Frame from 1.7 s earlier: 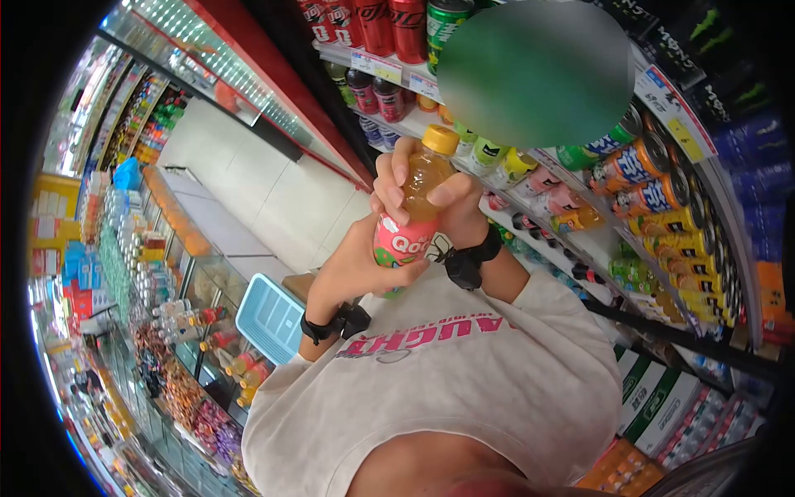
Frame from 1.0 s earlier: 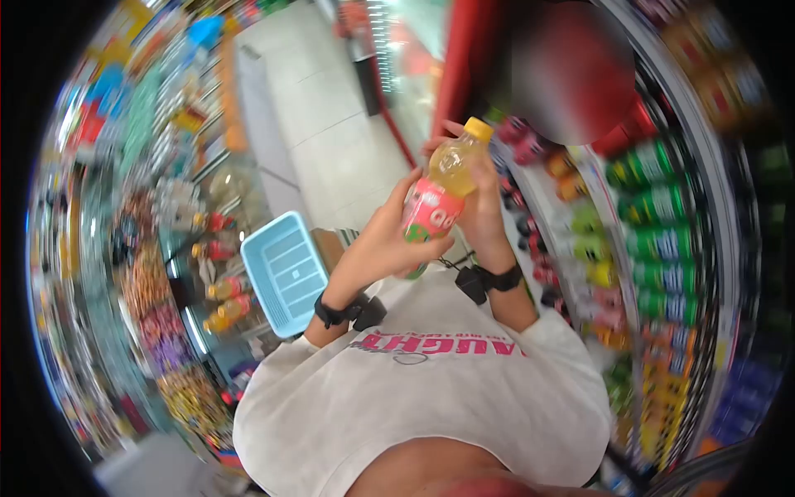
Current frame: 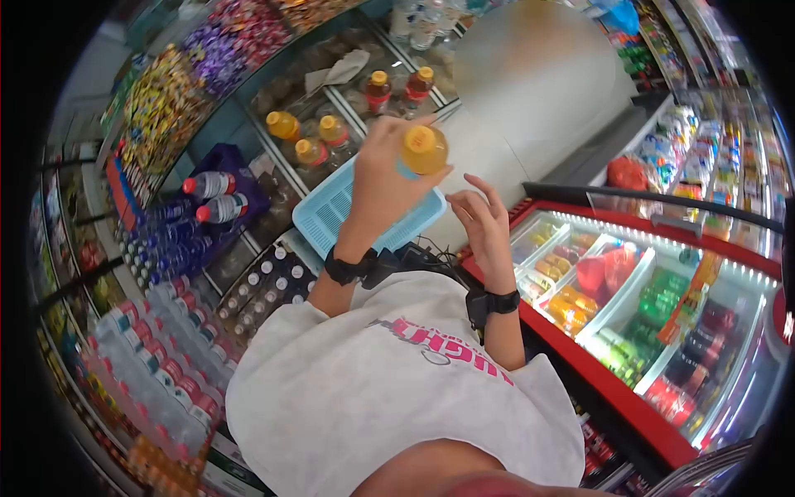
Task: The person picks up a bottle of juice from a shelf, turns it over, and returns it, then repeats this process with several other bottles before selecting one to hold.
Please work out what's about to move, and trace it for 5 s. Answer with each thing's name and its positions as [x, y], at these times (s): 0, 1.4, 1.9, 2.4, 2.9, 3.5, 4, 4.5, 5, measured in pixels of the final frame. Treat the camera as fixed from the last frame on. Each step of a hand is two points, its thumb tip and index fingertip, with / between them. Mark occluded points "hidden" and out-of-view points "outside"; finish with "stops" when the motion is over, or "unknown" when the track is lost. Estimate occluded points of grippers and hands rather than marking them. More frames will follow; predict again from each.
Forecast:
pink-label Qoo bottle of pale yellow juice: [421, 152] [323, 99] [330, 103] [330, 118] [329, 133] stops
left hand: [443, 165]/[429, 122] [331, 99]/[317, 87] [332, 96]/[319, 86] [378, 79]/[349, 55] [556, 310]/[577, 290] [444, 468]/[443, 466] [389, 483]/[386, 481] [367, 496]/[369, 490] [387, 492]/[390, 483]
right hand: [473, 196]/[466, 180] [492, 222]/[483, 218] [503, 252]/[494, 246] [503, 343]/[501, 335] [460, 439]/[461, 434] [425, 479]/[429, 475] [373, 496]/[378, 493] [391, 488]/[390, 490] outside

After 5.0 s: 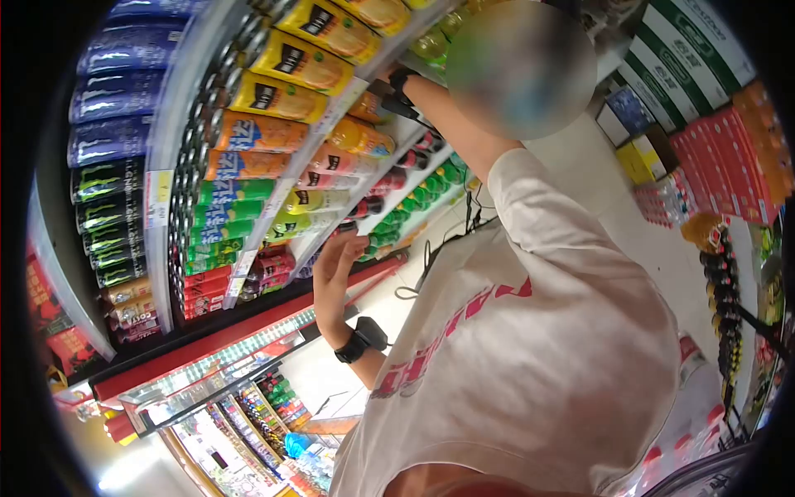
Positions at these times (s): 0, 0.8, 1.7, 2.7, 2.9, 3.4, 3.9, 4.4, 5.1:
red-label Qoo bottle of amber juice: hidden [408, 106] [279, 319] [272, 317] [277, 320] [280, 339] [275, 389] [283, 412] [278, 412]
left hand: [352, 246]/[359, 236] [361, 240]/[367, 227] [264, 312]/[258, 286] [251, 309]/[249, 295] [253, 312]/[254, 301] [257, 334]/[259, 325] [256, 390]/[255, 377] [267, 412]/[266, 402] [265, 413]/[263, 399]
right hand: [349, 63]/[353, 52] [401, 121]/[409, 86] [272, 294]/[278, 308] [264, 314]/[272, 310] [270, 315]/[278, 312] [273, 335]/[281, 333] [272, 387]/[277, 380] [280, 411]/[286, 403] [269, 412]/[283, 405]

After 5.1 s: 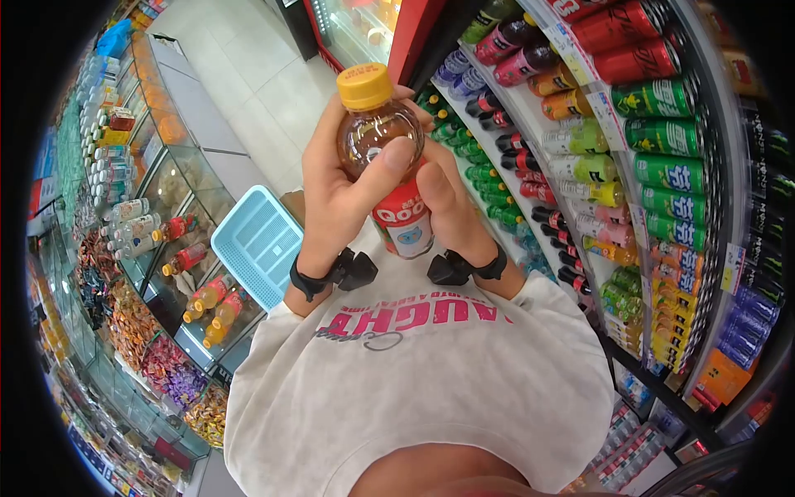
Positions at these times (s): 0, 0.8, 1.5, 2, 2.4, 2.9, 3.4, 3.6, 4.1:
red-label Qoo bottle of amber juice: [390, 171] [410, 191] [446, 172] [445, 167] [437, 170] [437, 167] [445, 160] [445, 160] [453, 157]
left hand: [401, 139]/[397, 87] [420, 167]/[413, 104] [345, 130]/[371, 106] [347, 124]/[394, 134] [299, 114]/[290, 178] [318, 132]/[293, 197] [322, 157]/[320, 207] [318, 160]/[318, 209] [324, 173]/[322, 208]
right hand: [417, 169]/[369, 142] [414, 194]/[379, 168] [489, 168]/[409, 150] [486, 166]/[418, 135] [482, 173]/[406, 141] [474, 182]/[412, 137] [475, 179]/[418, 137] [477, 182]/[418, 134] [484, 186]/[428, 124]

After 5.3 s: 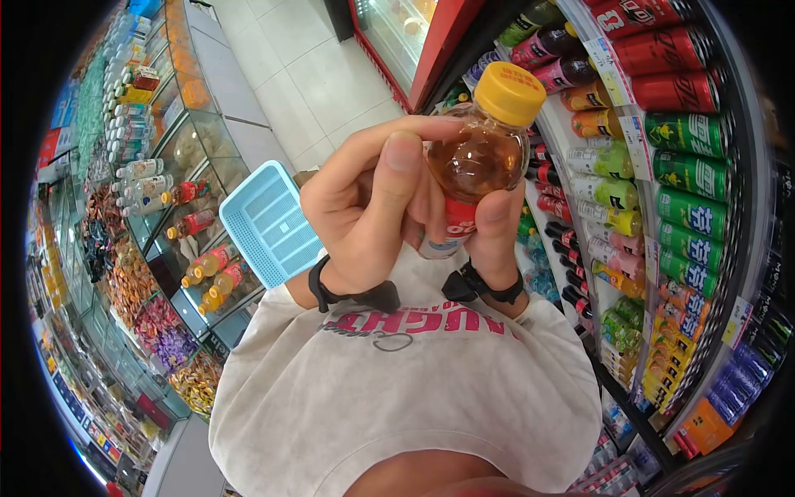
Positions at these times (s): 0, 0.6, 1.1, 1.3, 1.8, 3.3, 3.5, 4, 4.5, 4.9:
red-label Qoo bottle of amber juice: [472, 170] [464, 180] [460, 192] [462, 196] [441, 177] [191, 184] [161, 215] [136, 253] [150, 227] [166, 216]
left hand: [392, 141]/[448, 122] [401, 156]/[444, 138] [399, 169]/[439, 151] [399, 174]/[440, 155] [408, 155]/[364, 73] [173, 188]/[160, 197] [156, 205]/[147, 211] [132, 237]/[122, 254] [149, 213]/[138, 228] [164, 210]/[153, 219]
right hand: [500, 203]/[450, 129] [483, 217]/[440, 137] [475, 231]/[434, 147] [476, 238]/[433, 148] [460, 180]/[435, 138] [210, 170]/[220, 169] [204, 168]/[212, 161] [236, 140]/[241, 148] [283, 131]/[282, 139] [295, 121]/[292, 131]

